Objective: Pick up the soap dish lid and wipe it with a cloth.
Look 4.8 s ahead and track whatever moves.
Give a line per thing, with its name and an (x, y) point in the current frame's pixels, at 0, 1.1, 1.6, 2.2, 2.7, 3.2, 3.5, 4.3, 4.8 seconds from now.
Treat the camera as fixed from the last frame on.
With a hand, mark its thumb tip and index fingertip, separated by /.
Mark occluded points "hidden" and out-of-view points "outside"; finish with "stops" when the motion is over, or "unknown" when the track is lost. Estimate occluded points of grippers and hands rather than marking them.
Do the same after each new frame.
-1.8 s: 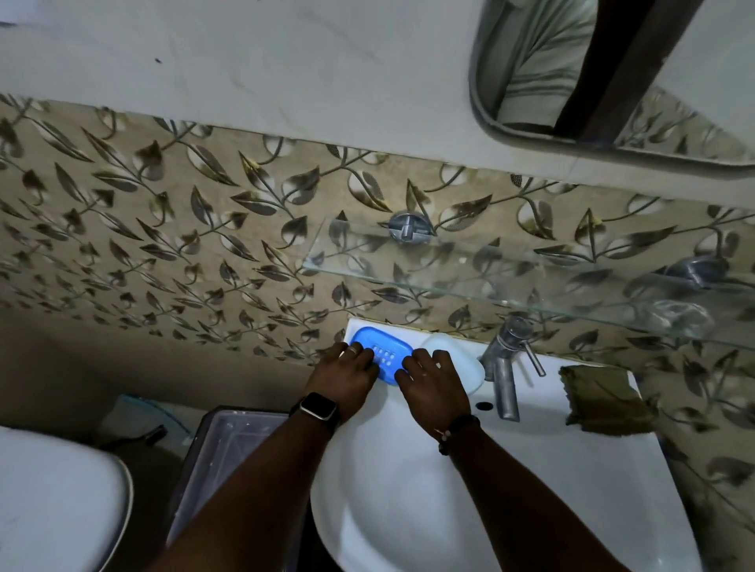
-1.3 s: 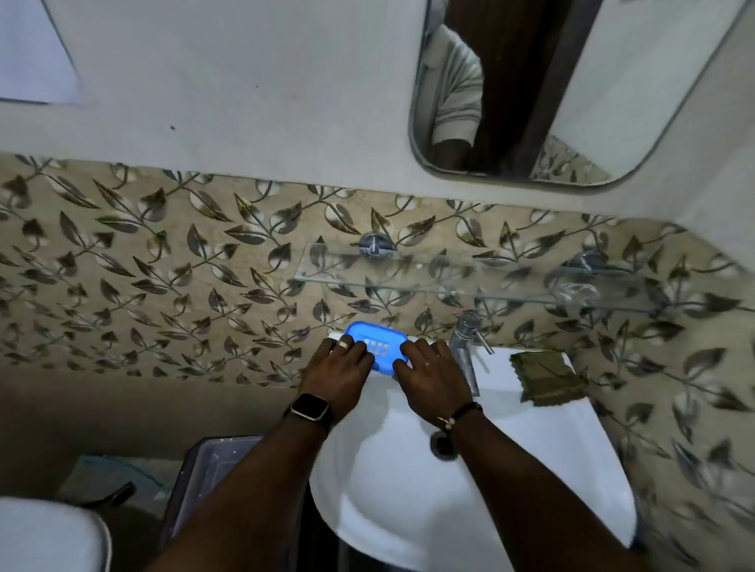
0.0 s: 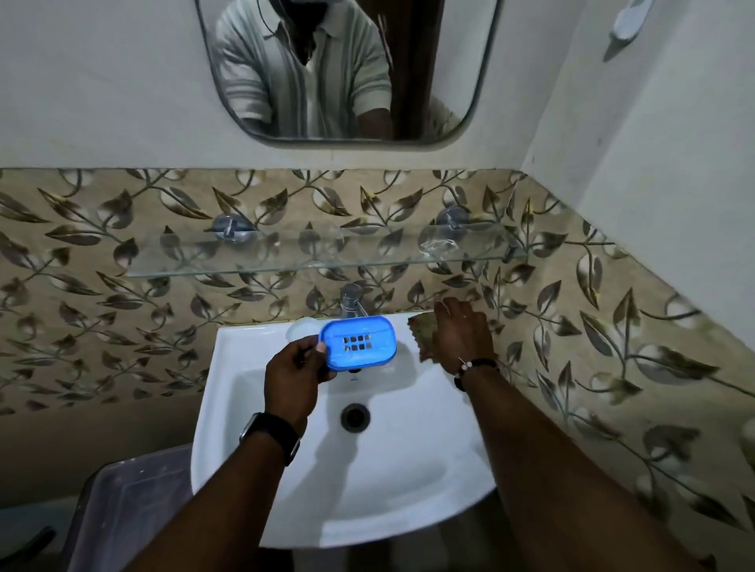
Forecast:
blue slotted soap dish part: (357, 343) (365, 347) (377, 326) (339, 337) (315, 318) (339, 333) (318, 350) (329, 307) (317, 325)
olive green cloth: (427, 333) (440, 313) (347, 314) (356, 303) (345, 304) (368, 289) (330, 292) (315, 327) (337, 296)
left hand: (321, 345)/(323, 341) (326, 352)/(331, 347) (328, 350)/(339, 339) (311, 334)/(315, 327) (297, 328)/(302, 322) (304, 334)/(310, 328) (299, 328)/(307, 320) (290, 327)/(294, 318) (280, 326)/(282, 319)
right hand: (446, 328)/(441, 310) (458, 305)/(457, 304) (355, 346)/(342, 333) (381, 319)/(374, 314) (353, 349)/(334, 341) (385, 319)/(378, 311) (336, 344)/(314, 325) (316, 354)/(300, 342) (356, 316)/(358, 309)

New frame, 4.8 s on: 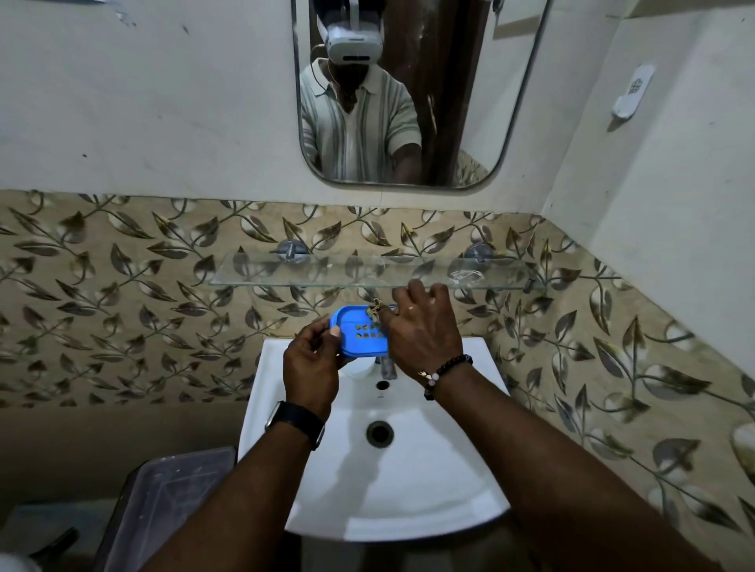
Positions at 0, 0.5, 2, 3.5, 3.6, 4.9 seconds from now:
blue slotted soap dish part: (363, 331) (364, 323) (383, 345) (386, 353) (381, 355) (377, 357)
olive green cloth: (377, 311) (360, 347) (414, 307) (408, 322) (398, 330) (397, 336)
left hand: (333, 330)/(334, 325) (335, 331)/(327, 317) (354, 343)/(352, 356) (365, 349)/(375, 353) (364, 348)/(376, 349) (353, 352)/(367, 354)
right hand: (397, 325)/(398, 321) (366, 361)/(356, 340) (407, 316)/(405, 301) (417, 337)/(418, 317) (409, 347)/(405, 326) (409, 365)/(388, 335)

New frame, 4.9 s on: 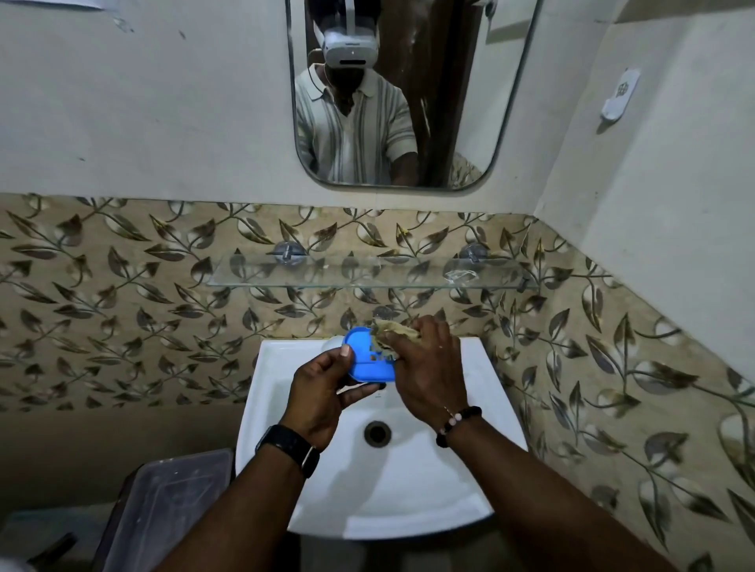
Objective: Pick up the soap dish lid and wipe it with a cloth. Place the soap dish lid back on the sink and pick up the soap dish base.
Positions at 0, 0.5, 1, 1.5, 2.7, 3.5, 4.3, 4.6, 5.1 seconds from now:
blue slotted soap dish part: (373, 356) (374, 343) (367, 344) (376, 346) (345, 349) (362, 365) (376, 360) (382, 359) (384, 362)
olive green cloth: (393, 335) (407, 330) (402, 355) (416, 370) (420, 370) (465, 356) (459, 351) stops
left hand: (350, 350)/(363, 353) (341, 341)/(352, 344) (332, 345)/(342, 332) (351, 358)/(362, 335) (311, 344)/(317, 341) (326, 353)/(338, 347) (343, 348)/(352, 345) (349, 347)/(358, 343) (351, 349)/(359, 345)
right hand: (405, 364)/(384, 334) (422, 353)/(407, 327) (411, 364)/(403, 353) (410, 366)/(399, 339) (419, 368)/(421, 362) (474, 348)/(469, 341) (458, 371)/(452, 357) (458, 374)/(455, 349) (444, 381)/(443, 348)

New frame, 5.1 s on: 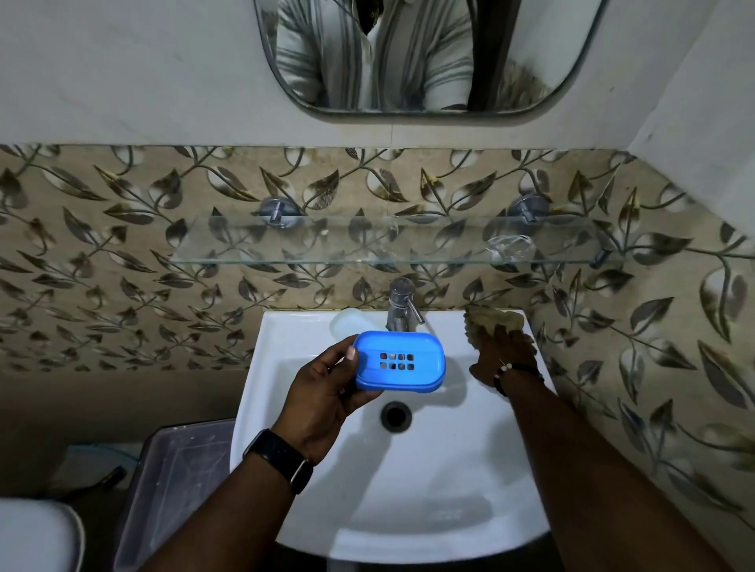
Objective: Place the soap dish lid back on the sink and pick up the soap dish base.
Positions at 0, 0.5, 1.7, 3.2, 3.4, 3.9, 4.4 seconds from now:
blue slotted soap dish part: (399, 361) (396, 352) (290, 324) (292, 330) stops
left hand: (355, 348)/(367, 338) (353, 346)/(365, 336) (240, 329)/(240, 324) (271, 345)/(260, 340) (276, 346)/(256, 341) (329, 352)/(334, 334) (335, 346)/(340, 345)
right hand: (477, 367)/(477, 325) (505, 333)/(511, 310) (324, 313)/(314, 296) (317, 328)/(310, 303) (339, 327)/(326, 310) (359, 336)/(359, 339) (372, 358)/(373, 368)

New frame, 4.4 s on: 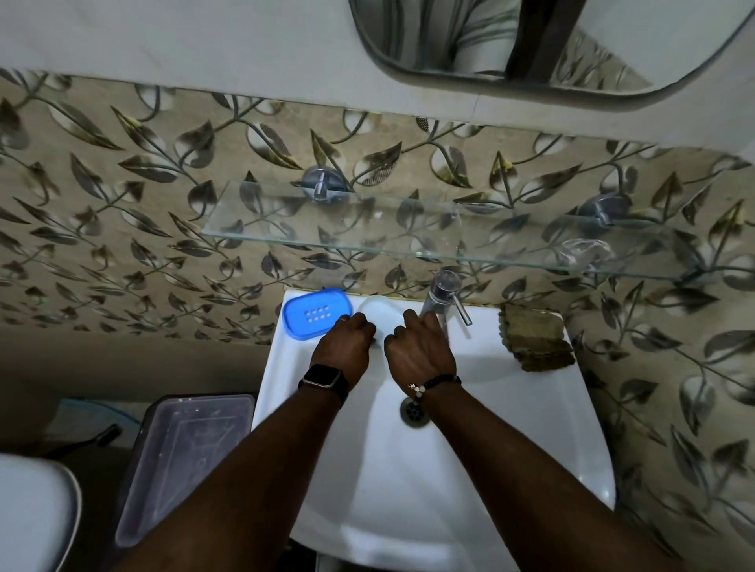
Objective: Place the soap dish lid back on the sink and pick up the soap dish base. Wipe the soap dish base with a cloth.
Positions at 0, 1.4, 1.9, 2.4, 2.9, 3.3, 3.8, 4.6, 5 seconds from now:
white soap dish part: (381, 318) (396, 460) (439, 452) (446, 443) (423, 465) (452, 433) (479, 406) (502, 393) (494, 400)
olive green cloth: (536, 336) (536, 336) (536, 336) (536, 336) (536, 336) (536, 336) (521, 326) (527, 336) (537, 343)
left hand: (365, 337)/(368, 335) (382, 380)/(396, 361) (414, 381)/(428, 361) (416, 378)/(434, 346) (377, 368)/(389, 375) (392, 363)/(399, 362) (400, 361)/(406, 353) (405, 362)/(408, 348) (407, 362)/(410, 345)
right hand: (406, 355)/(407, 366) (420, 417)/(416, 424) (433, 414)/(432, 417) (424, 409)/(418, 411) (456, 443)/(446, 436) (531, 396)/(526, 368) (534, 357)/(543, 324) (532, 355)/(527, 347) (565, 347)/(570, 327)

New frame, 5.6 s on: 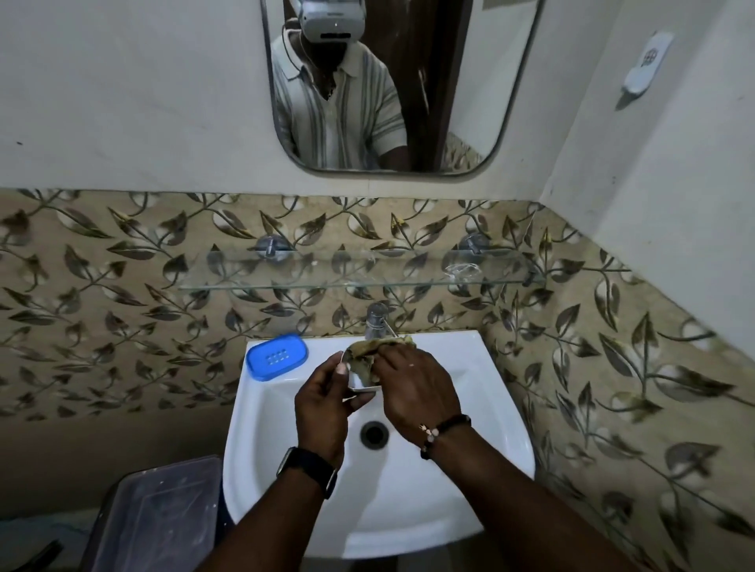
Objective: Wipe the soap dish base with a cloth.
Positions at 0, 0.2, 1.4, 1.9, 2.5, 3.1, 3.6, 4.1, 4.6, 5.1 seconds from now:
white soap dish part: (357, 373) (352, 374) (341, 353) (342, 347) (356, 375) (399, 359) (355, 386) (387, 344) (387, 357) hidden
olive green cloth: (372, 355) (358, 356) (354, 350) (350, 347) (367, 366) (357, 370) (383, 349) (412, 374) (420, 356) (381, 331)
left hand: (343, 367)/(347, 355) (338, 365)/(345, 354) (312, 350)/(324, 347) (318, 356)/(330, 352) (318, 358)/(331, 361) (347, 382)/(358, 380) (350, 362)/(356, 383) (344, 357)/(361, 363) (342, 343)/(345, 326) (373, 375)/(368, 374)
right hand: (387, 378)/(375, 367) (365, 370)/(352, 356) (362, 395)/(364, 365) (354, 404)/(334, 366) (372, 392)/(371, 370) (363, 387)/(345, 373) (365, 384)/(357, 366) (429, 339)/(408, 331) (403, 332)/(397, 328) (371, 365)/(356, 355)

